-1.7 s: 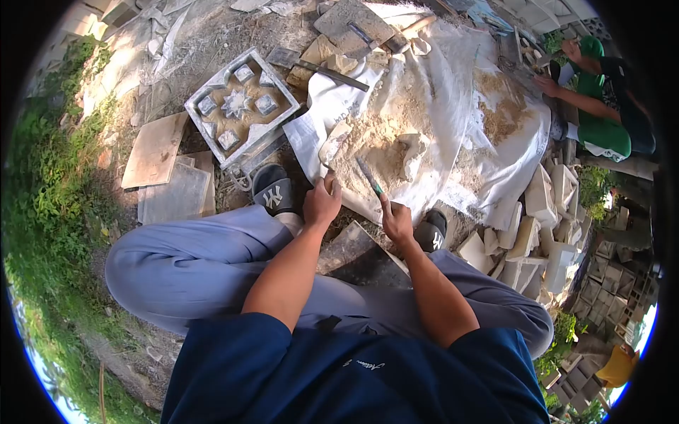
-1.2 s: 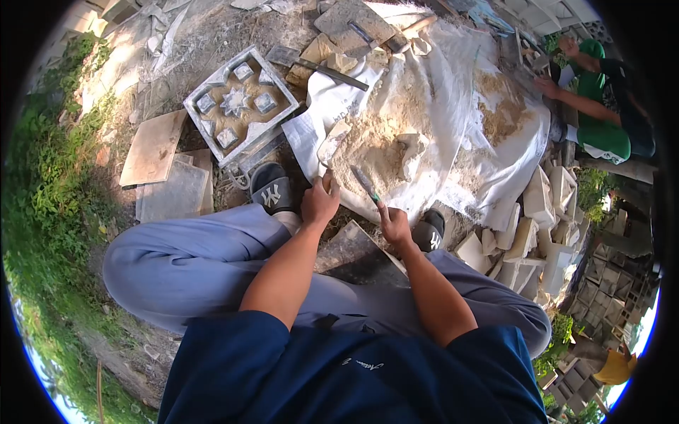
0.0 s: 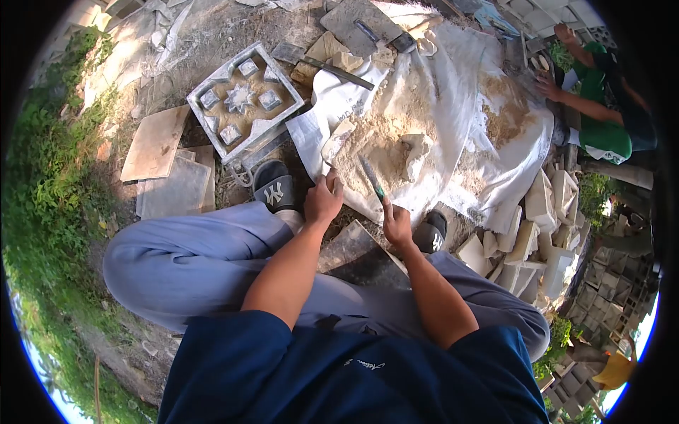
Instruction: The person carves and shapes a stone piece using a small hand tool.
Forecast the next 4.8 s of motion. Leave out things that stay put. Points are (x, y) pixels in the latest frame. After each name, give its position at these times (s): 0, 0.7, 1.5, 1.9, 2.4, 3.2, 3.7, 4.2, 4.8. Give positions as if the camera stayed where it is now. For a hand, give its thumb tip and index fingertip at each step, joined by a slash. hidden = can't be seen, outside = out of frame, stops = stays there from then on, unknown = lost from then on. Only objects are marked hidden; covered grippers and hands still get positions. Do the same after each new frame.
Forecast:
green-handled metal trowel: (372, 178) (363, 186) (378, 187) (380, 189) (391, 175) (388, 159) (378, 153) (389, 154) (379, 168)
right hand: (384, 199)/(387, 220) (378, 201)/(384, 223) (390, 200)/(398, 224) (394, 203)/(401, 226) (406, 187)/(404, 211) (394, 180)/(395, 207) (385, 177)/(388, 204) (393, 180)/(392, 204) (385, 188)/(389, 212)

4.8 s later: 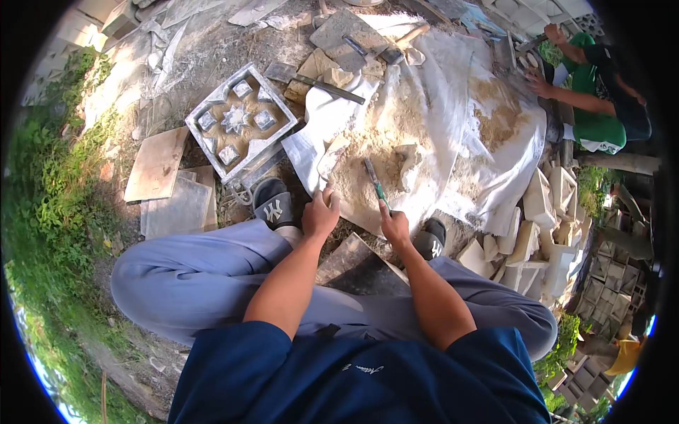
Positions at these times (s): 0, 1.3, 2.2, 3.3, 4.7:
green-handled metal trowel: (375, 180) (395, 178) (391, 168) (396, 170) (391, 183)
sand-caked trowel: (332, 161) (349, 165) stops
left hand: (335, 194)/(325, 193) (349, 198)/(336, 199) stops
right hand: (381, 200)/(387, 223) (393, 197)/(388, 221) (395, 194)/(395, 221) (398, 197)/(395, 218) (398, 202)/(397, 226)

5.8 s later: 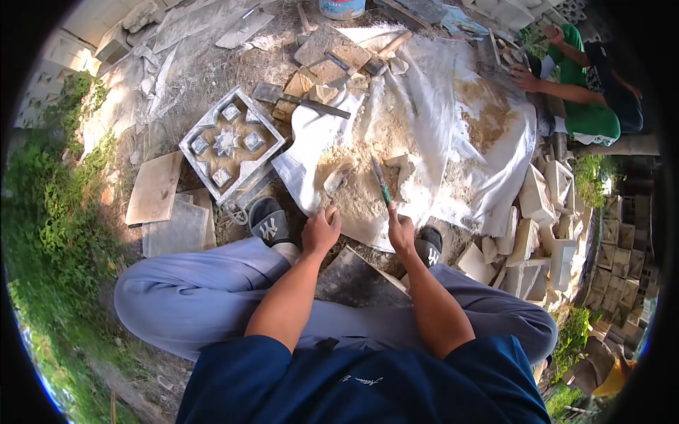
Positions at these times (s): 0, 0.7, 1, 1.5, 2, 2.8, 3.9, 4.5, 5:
green-handled metal trowel: (381, 181) (381, 187) (383, 173) (367, 176) (360, 190) (359, 178) (350, 191) (363, 184) (373, 182)
right hand: (388, 206)/(391, 233) (388, 211)/(391, 234) (389, 203)/(386, 226) (376, 203)/(381, 228) (370, 211)/(373, 231) (368, 205)/(374, 229) (366, 209)/(377, 234) (372, 214)/(375, 232) (378, 207)/(383, 231)

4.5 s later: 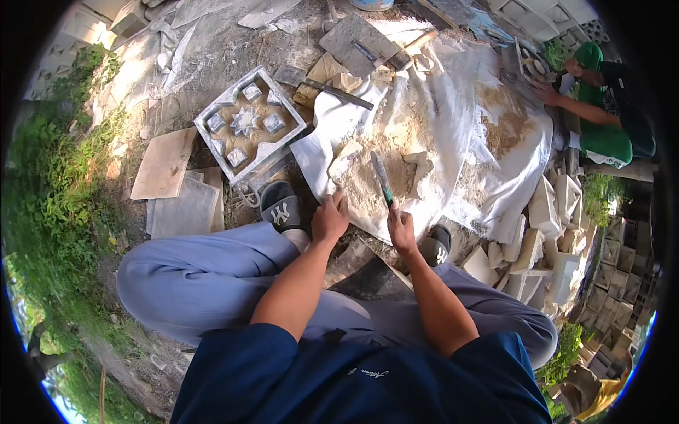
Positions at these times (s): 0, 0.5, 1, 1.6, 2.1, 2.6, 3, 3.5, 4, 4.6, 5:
green-handled metal trowel: (381, 177) (391, 176) (376, 180) (368, 187) (362, 188) (348, 200) (370, 173) (394, 150) (371, 184) (406, 167) (401, 159)
sand-caked trowel: (341, 166) (341, 167) (341, 165) (340, 164) (340, 164) (329, 165) (336, 158) (334, 160) (342, 157) (343, 156) (344, 151)
left hand: (345, 199)/(333, 203) (346, 200)/(334, 204) (346, 198)/(333, 200) (345, 197)/(334, 199) (344, 199)/(332, 200) (335, 202)/(324, 205) (344, 193)/(330, 192) (342, 202)/(330, 185) (349, 194)/(338, 193) (353, 186)/(340, 186) (353, 181)/(343, 181)
right hand: (388, 207)/(387, 226) (395, 202)/(397, 225) (383, 203)/(389, 228) (379, 203)/(387, 230) (378, 206)/(388, 231) (367, 213)/(378, 238) (384, 195)/(389, 224) (399, 169)/(399, 194) (387, 203)/(399, 226) (409, 189)/(408, 208) (404, 183)/(403, 206)

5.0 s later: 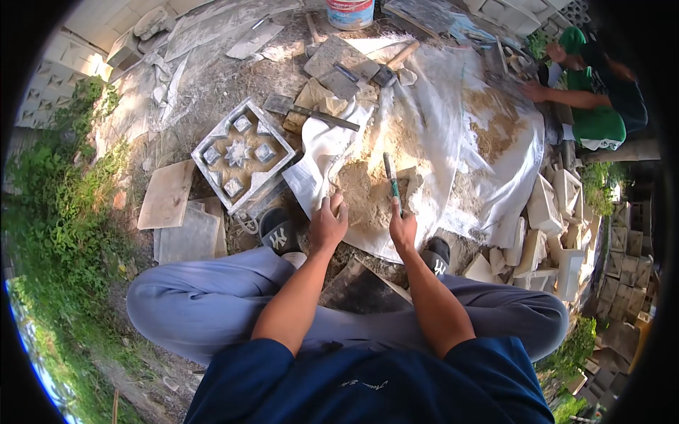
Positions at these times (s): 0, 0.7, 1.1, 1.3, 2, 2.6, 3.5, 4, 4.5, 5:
green-handled metal trowel: (390, 176) (379, 160) (382, 158) (376, 168) (380, 165) (367, 168) (355, 176) (354, 177) (351, 173) (356, 172)
right hand: (395, 200)/(397, 222) (387, 181)/(388, 208) (387, 180)/(384, 207) (385, 184)/(387, 210) (386, 183)/(387, 211) (376, 187)/(381, 210) (365, 189)/(372, 211) (367, 190)/(376, 215) (364, 192)/(373, 217) (370, 194)/(373, 220)

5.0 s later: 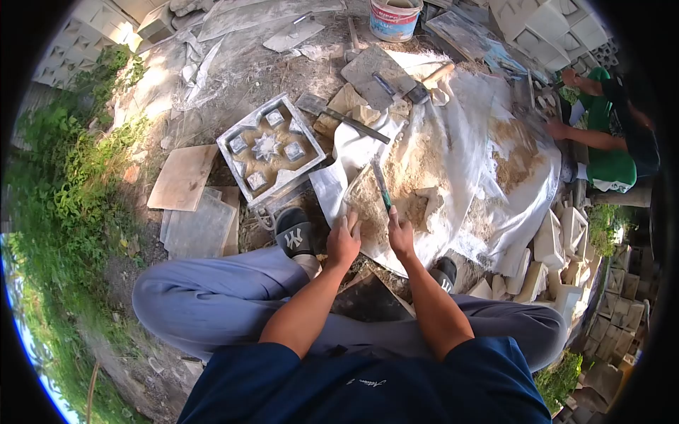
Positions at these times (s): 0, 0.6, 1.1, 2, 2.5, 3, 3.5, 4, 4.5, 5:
green-handled metal trowel: (381, 184) (371, 203) (376, 201) (388, 183) (383, 181) (386, 175) (387, 173) (380, 186) stops

